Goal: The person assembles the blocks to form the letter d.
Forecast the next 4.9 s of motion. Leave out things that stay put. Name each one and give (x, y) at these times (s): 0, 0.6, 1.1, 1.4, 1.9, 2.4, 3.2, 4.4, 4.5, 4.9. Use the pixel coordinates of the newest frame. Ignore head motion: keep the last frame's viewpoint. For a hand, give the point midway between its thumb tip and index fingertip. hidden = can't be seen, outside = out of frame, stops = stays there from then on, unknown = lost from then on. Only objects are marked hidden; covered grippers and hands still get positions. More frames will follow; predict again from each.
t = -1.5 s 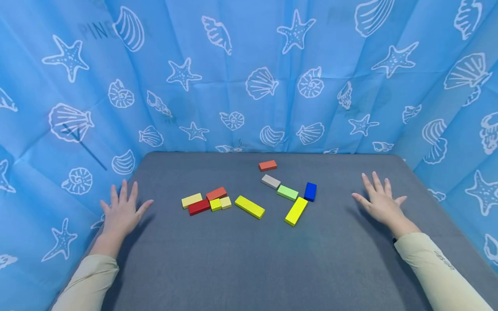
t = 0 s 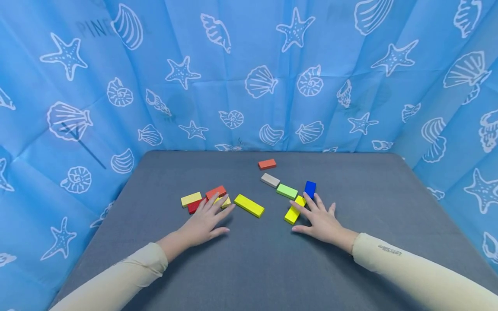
long yellow block: (250, 206) (250, 206) (252, 207) (253, 207) (272, 218) (274, 225) (285, 228) (290, 230) stops
long yellow block: (295, 210) (295, 210) (295, 210) (294, 211) (291, 200) (287, 200) stops
left hand: (236, 218) (256, 211) (255, 209) (256, 211) (276, 227) (282, 234) (296, 242) stops
right hand: (297, 215) (294, 215) (296, 214) (296, 213) (294, 202) (292, 202) (288, 202) unknown

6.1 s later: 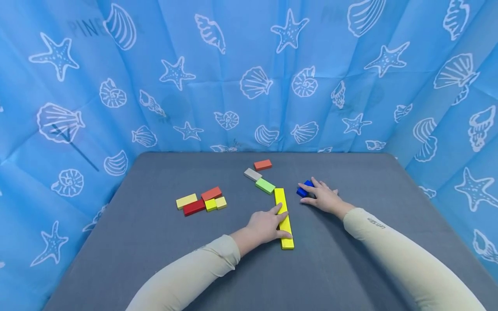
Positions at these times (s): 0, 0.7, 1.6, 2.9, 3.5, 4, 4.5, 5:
long yellow block: (286, 232) (286, 232) (286, 232) (284, 231) (285, 242) (286, 250) stops
long yellow block: (281, 201) (281, 201) (281, 201) (280, 201) (281, 208) (282, 215) stops
blue block: (305, 188) (297, 181) (278, 180) (277, 180) (278, 187) (279, 192) stops
left hand: (295, 225) (295, 225) (295, 226) (295, 226) (295, 236) (297, 244) stops
right hand: (305, 192) (299, 184) (286, 178) (282, 179) (283, 186) (284, 192) (279, 171) (270, 164)

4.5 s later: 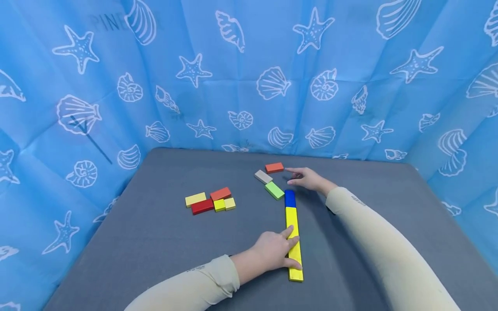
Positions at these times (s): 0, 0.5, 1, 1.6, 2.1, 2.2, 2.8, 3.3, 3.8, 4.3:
orange block: (274, 168) (273, 169) (281, 168) (291, 175) (289, 181) stops
left hand: (306, 255) (305, 254) (306, 255) (306, 254) (306, 255) (307, 255) (307, 255) (307, 256) (303, 254) (282, 204)
right hand: (292, 175) (283, 167) (291, 168) (300, 169) (294, 178) (293, 179) (293, 181) (294, 179) (296, 206) (295, 218)

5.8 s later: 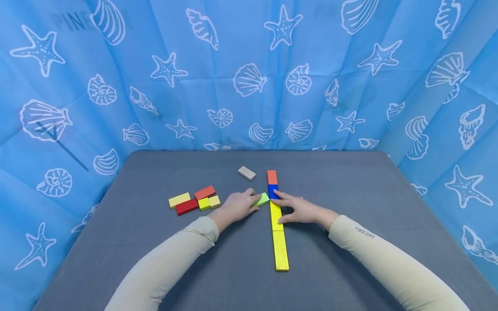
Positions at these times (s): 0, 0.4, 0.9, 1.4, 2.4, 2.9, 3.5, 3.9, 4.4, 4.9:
grey-beige block: (247, 173) (247, 173) (247, 173) (245, 180) (241, 196) (239, 205) (242, 204) stops
left hand: (266, 203) (266, 201) (260, 184) (258, 176) (250, 202) (246, 211) (250, 212) (250, 212) (254, 203) (256, 205)

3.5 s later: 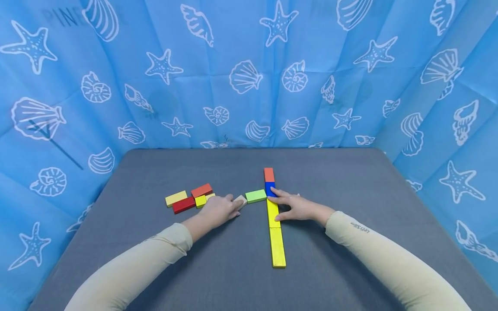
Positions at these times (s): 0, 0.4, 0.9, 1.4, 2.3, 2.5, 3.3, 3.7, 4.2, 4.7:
left hand: (247, 209) (247, 209) (251, 201) (253, 203) (244, 206) (237, 201) (214, 193) (209, 191) (205, 196) (205, 198)

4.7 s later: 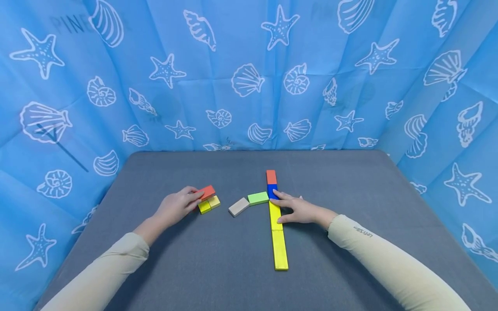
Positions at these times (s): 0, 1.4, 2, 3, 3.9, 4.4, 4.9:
orange block: (205, 193) (225, 226) stops
dark red block: (186, 207) (186, 207) (186, 207) (187, 206) (197, 228) (214, 249) (224, 255)
left hand: (207, 200) (231, 230) (231, 228) (189, 216) (201, 236) (220, 258) (230, 261)

